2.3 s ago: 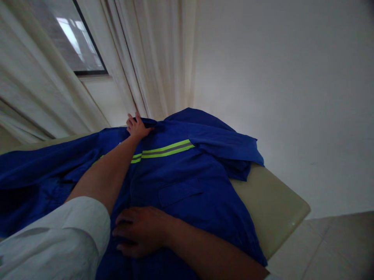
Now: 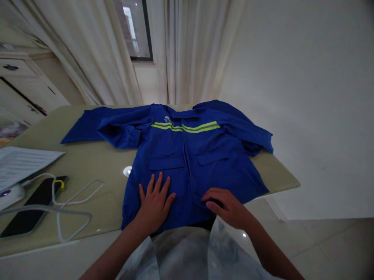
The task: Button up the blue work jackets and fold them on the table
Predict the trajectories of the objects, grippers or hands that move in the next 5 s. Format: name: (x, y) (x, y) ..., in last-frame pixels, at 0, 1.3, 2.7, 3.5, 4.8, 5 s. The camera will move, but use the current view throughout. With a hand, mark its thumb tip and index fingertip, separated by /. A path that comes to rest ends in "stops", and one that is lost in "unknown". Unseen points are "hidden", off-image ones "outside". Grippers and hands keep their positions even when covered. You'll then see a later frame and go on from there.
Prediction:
left hand: (170, 194)/(170, 178) (191, 167)/(193, 167) (194, 173)/(198, 174) (196, 174)/(197, 173) (196, 175)/(194, 176) (197, 175)/(193, 177)
right hand: (207, 201)/(204, 202) (207, 174)/(208, 166) (205, 170)/(206, 165) (203, 173)/(202, 171) (201, 174)/(199, 173) (201, 174)/(199, 174)

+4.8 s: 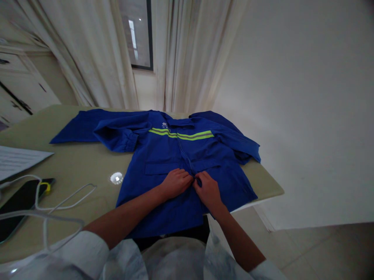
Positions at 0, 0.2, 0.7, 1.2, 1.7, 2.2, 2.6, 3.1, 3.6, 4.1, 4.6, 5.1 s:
left hand: (192, 181)/(189, 182) (192, 181)/(188, 183) (192, 180)/(190, 181) (188, 168)/(188, 170) (184, 163)/(182, 164) (182, 161)/(180, 161) (182, 162)/(179, 163) (182, 162)/(178, 165) (182, 163)/(178, 158) (183, 163)/(181, 157) (190, 173)/(194, 170) (195, 216)/(196, 194)
right hand: (196, 180)/(194, 179) (196, 180)/(194, 180) (198, 179)/(194, 181) (190, 170)/(189, 170) (183, 164)/(184, 164) (184, 163)/(182, 162) (181, 165)/(182, 163) (180, 168)/(181, 162) (178, 169)/(183, 160) (180, 170)/(183, 159) (190, 157)/(188, 152) (187, 154)/(185, 154)

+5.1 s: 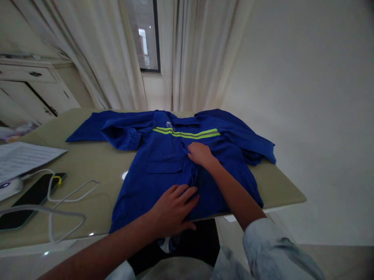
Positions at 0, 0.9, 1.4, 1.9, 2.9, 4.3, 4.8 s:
left hand: (196, 218)/(197, 195) (189, 212)/(190, 206) (198, 226)/(201, 228) (189, 161)/(192, 156) (190, 156)/(191, 156) stops
right hand: (190, 153)/(189, 152) (192, 152)/(193, 149) (191, 153)/(192, 149) (199, 153)/(198, 146) (194, 153)/(195, 145) (191, 154)/(191, 152) (192, 154)/(192, 150)

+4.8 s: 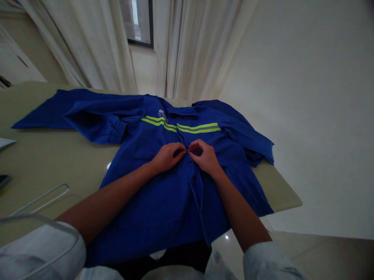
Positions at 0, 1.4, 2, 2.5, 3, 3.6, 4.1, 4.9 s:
left hand: (185, 152)/(186, 152) (187, 156)/(183, 153) (186, 156)/(183, 151) (186, 155)/(181, 151) (185, 152)/(178, 147) (187, 154)/(181, 148) (184, 149)/(178, 146) (177, 145)/(180, 144)
right hand: (189, 153)/(189, 148) (188, 152)/(188, 149) (189, 155)/(187, 153) (189, 156)/(184, 152) (189, 155)/(188, 155) (185, 158)/(185, 148) (186, 148)/(187, 148) (187, 141)/(186, 141)

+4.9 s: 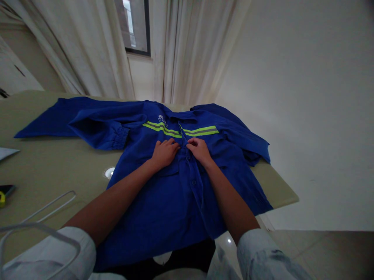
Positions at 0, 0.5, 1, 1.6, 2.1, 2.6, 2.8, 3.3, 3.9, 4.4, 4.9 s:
left hand: (178, 149)/(180, 148) (176, 150)/(177, 146) (176, 144)/(178, 144) (175, 145)/(176, 144) (176, 145)/(177, 142) (178, 144)/(177, 142) (177, 144)/(177, 141) (176, 144)/(175, 139) (177, 143)/(171, 137) stops
right hand: (187, 145)/(186, 144) (184, 145)/(183, 142) (184, 144)/(179, 142) (179, 146)/(176, 145) (180, 144)/(178, 144) (179, 145)/(178, 144) (179, 146)/(177, 144) (179, 142)/(176, 143) (178, 143)/(175, 143) (177, 144)/(175, 144) (178, 145)/(179, 143)

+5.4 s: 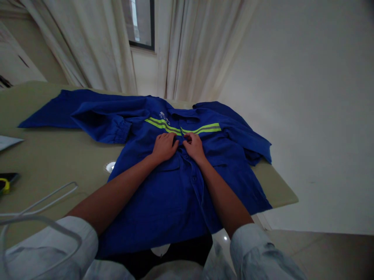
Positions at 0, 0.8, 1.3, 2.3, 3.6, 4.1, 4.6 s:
left hand: (179, 142)/(178, 138) (176, 136)/(174, 137) (177, 136)/(182, 132) (180, 135)/(180, 134) stops
right hand: (184, 141)/(184, 137) (185, 142)/(183, 138) (182, 138)/(186, 137) (187, 136)/(183, 131) (183, 134)/(182, 133) stops

